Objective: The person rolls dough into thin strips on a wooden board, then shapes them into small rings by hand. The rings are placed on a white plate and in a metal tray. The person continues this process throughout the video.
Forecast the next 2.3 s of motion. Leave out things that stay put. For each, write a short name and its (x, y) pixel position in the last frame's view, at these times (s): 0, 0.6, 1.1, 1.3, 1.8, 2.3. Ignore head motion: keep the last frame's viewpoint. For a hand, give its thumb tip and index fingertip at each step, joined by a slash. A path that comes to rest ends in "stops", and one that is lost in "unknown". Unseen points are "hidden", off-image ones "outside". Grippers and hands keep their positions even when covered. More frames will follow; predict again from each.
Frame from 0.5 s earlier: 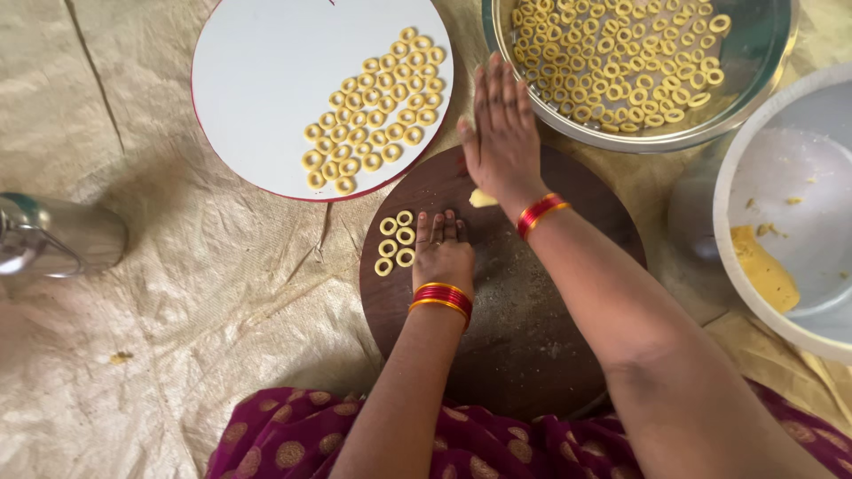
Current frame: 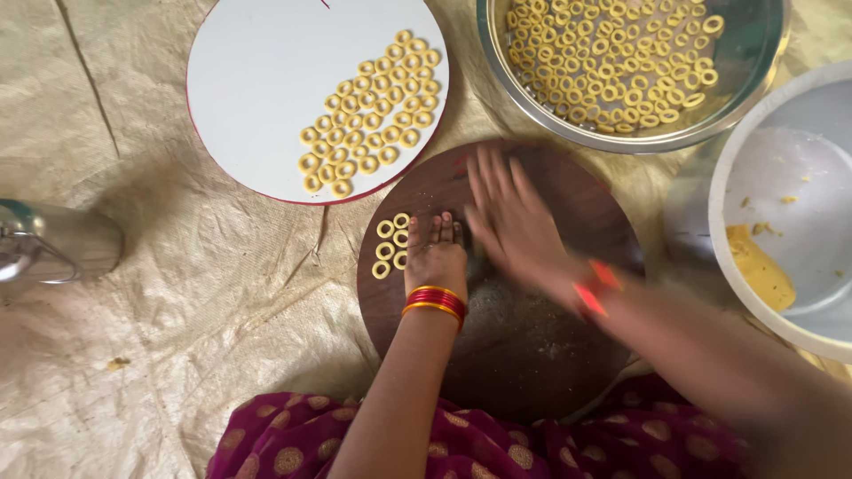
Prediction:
small yellow dough roll: (501, 246) (528, 297) (536, 270) (536, 269) (540, 275) (545, 282)
right hand: (473, 215)/(479, 163) (526, 270)/(527, 263) (548, 272)/(544, 245) (556, 270)/(541, 229) (458, 205)/(450, 160) (504, 330)/(496, 275)

